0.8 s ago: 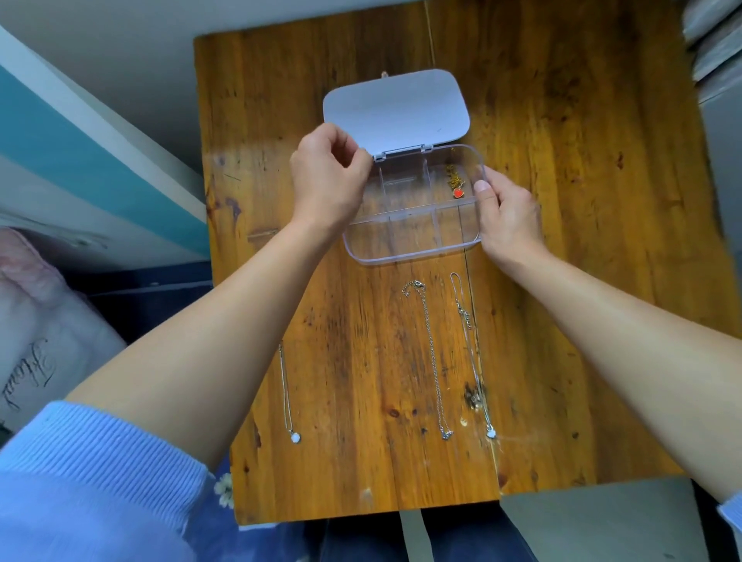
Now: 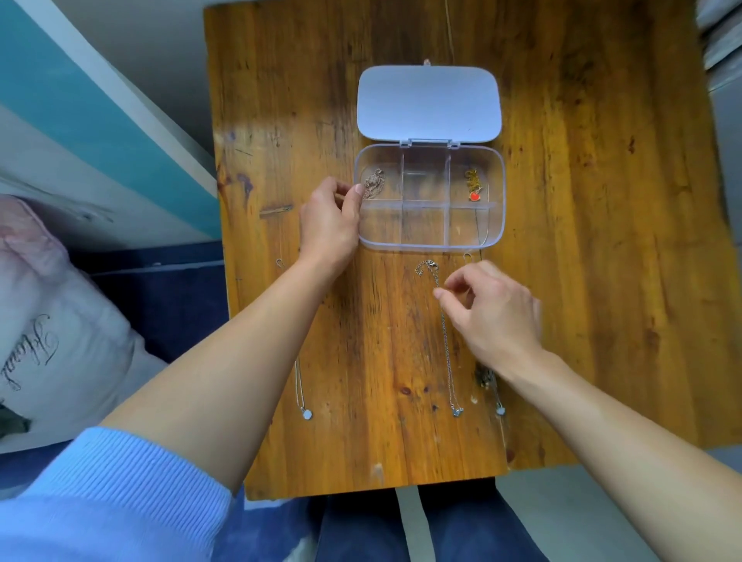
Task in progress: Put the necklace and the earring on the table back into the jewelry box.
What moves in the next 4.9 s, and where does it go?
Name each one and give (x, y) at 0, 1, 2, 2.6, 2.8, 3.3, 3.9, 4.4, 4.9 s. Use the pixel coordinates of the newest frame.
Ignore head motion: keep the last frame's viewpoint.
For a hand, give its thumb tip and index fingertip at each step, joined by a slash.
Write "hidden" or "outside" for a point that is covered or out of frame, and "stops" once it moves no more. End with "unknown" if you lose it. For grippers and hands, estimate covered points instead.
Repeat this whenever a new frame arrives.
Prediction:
silver chain necklace with small charm: (446, 342) (475, 151) (423, 219) stops
silver necklace with round pale pendant: (299, 386) (299, 386) (299, 386) (284, 340) (304, 302) (363, 187) (378, 209) (386, 222) (386, 222)
twisted silver necklace with white pendant: (497, 394) (497, 394) (497, 394) (497, 394) (497, 394) (497, 394) (497, 394) (497, 394) (497, 348)
left hand: (357, 181)/(354, 195) (354, 181)/(351, 204) (299, 280)/(281, 296) (307, 337)/(302, 350) (307, 310)/(304, 327) (351, 156)/(353, 156) (387, 206)/(384, 203) (469, 270)/(450, 277) (464, 272)/(457, 281)
right hand: (437, 289)/(449, 288) (487, 102)/(491, 109) (429, 237)/(431, 223) (424, 230)/(426, 223) (467, 197)/(477, 170) (493, 193)/(501, 172) (490, 194)/(501, 171) (497, 383)/(507, 377) (492, 412)/(505, 429)

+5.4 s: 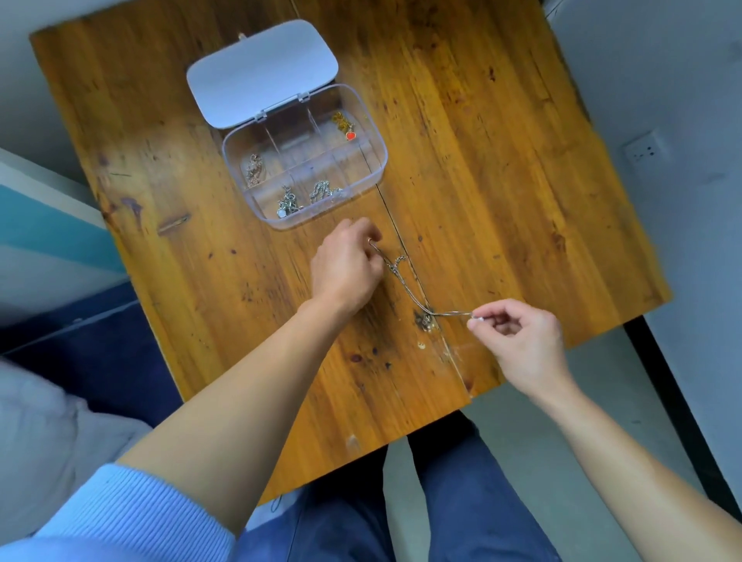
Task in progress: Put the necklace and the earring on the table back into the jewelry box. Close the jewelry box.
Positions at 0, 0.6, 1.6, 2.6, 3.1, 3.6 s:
clear jewelry box with white lid: (290, 127) (290, 127) (290, 127) (290, 127) (286, 108) (311, 150)
twisted silver necklace with white pendant: (417, 301) (492, 243) (610, 172) (568, 204) stops
left hand: (372, 254)/(379, 243) (411, 262)/(408, 266) (551, 123)/(554, 124) (237, 160)/(222, 156) (238, 172)/(232, 161) (199, 156)/(243, 168)
right hand: (470, 322)/(474, 320) (539, 230)/(540, 224) (590, 246)/(604, 254) (327, 23)/(337, 40) (323, 32)/(319, 20) (381, 107)/(360, 85)

